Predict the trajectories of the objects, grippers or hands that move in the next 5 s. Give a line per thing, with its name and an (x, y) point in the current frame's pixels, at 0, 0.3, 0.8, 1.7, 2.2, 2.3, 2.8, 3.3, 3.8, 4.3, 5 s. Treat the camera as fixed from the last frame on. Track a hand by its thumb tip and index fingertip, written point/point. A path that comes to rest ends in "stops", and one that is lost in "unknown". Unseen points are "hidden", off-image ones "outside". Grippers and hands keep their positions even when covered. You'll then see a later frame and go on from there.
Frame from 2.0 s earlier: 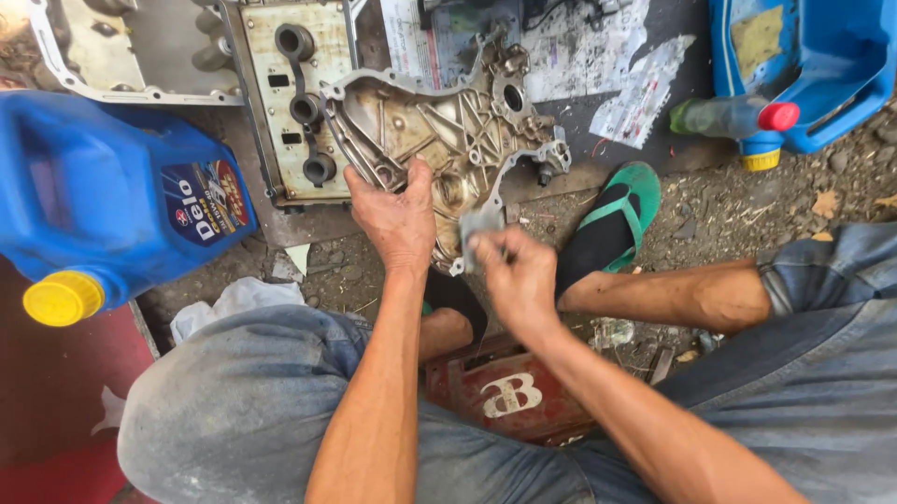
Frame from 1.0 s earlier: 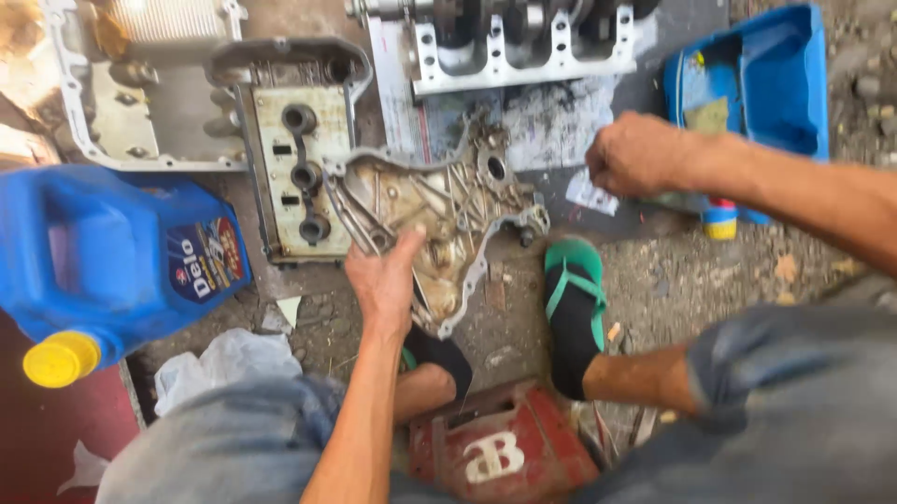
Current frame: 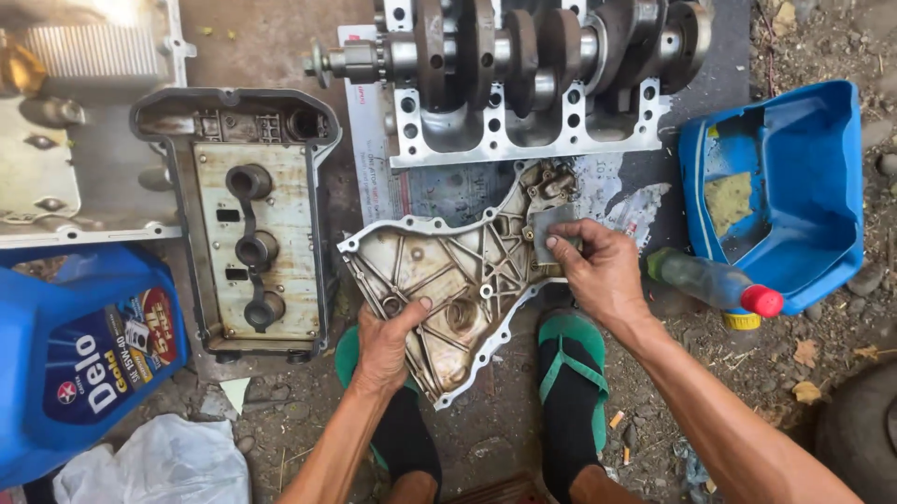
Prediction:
ribbed aluminium timing cover: (457, 272) (454, 274) (454, 269) (452, 272) (454, 280) (454, 281) (455, 288) stops
small grey sandpaper piece: (555, 234) (549, 233) (543, 227) (534, 204) (542, 237) (531, 214) (545, 264) (579, 235) (571, 238) (540, 241) (513, 212)
left hand: (442, 301)/(417, 282) (434, 297)/(409, 276) (414, 301)/(398, 289) (431, 299)/(393, 279) (427, 309)/(391, 293) (430, 305)/(391, 288) (427, 318)/(388, 295) (422, 321)/(381, 300) (423, 316)/(376, 294) (427, 314)/(388, 296) (427, 318)/(388, 297)
right hand: (551, 243)/(549, 231) (541, 242)/(538, 236) (539, 233)/(541, 240) (524, 210)/(528, 215) (538, 243)/(542, 252) (522, 209)/(526, 213) (535, 265)/(538, 277) (580, 231)/(575, 230) (573, 231)/(569, 234) (534, 244)/(534, 244) (513, 218)/(510, 218)

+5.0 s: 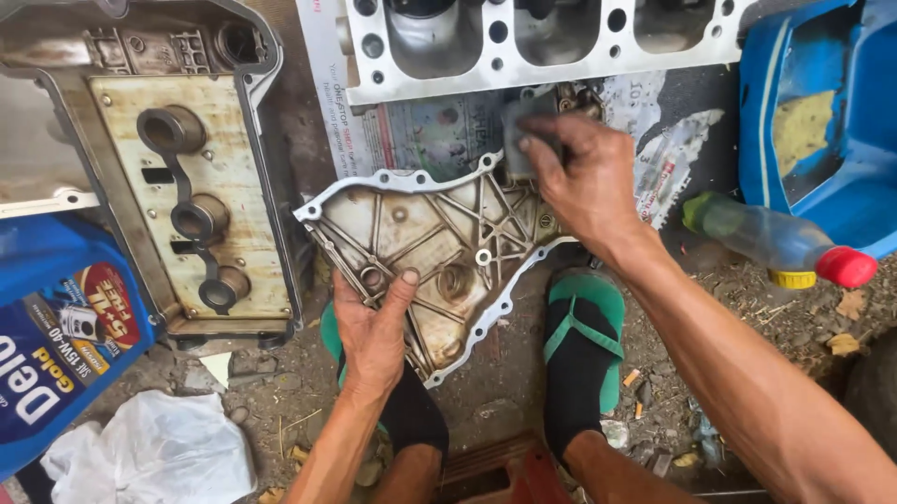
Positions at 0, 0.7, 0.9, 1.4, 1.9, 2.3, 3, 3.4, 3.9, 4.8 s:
ribbed aluminium timing cover: (453, 238) (451, 236) (450, 237) (451, 232) (453, 236) (460, 255) (455, 256) (455, 259) (444, 258) (447, 259)
small grey sandpaper piece: (528, 136) (487, 158) (514, 137) (500, 145) (521, 117) (570, 111) (535, 116) (534, 126) (539, 126) (562, 111)
left hand: (421, 276)/(373, 250) (418, 269)/(369, 242) (419, 270)/(372, 247) (418, 267)/(371, 240) (411, 278)/(375, 242) (421, 314)/(395, 283) (417, 315)/(390, 288) (416, 314)/(388, 281) (395, 308)/(369, 277) (402, 306)/(371, 271)
right hand: (528, 144)/(525, 144) (489, 173)/(488, 181) (507, 147)/(505, 149) (496, 154)/(502, 166) (531, 109)/(522, 104) (576, 106)/(572, 99) (546, 102)/(533, 114) (540, 107)/(530, 130) (548, 119)/(536, 116) (565, 94)/(549, 113)

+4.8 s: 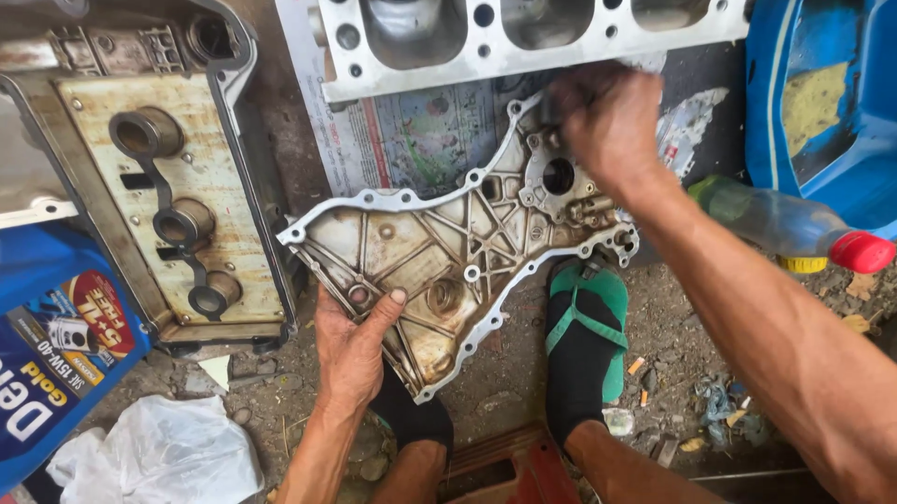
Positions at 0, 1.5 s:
small grey sandpaper piece: (558, 98) (612, 101)
right hand: (560, 80)/(545, 101) (617, 105)/(604, 103)

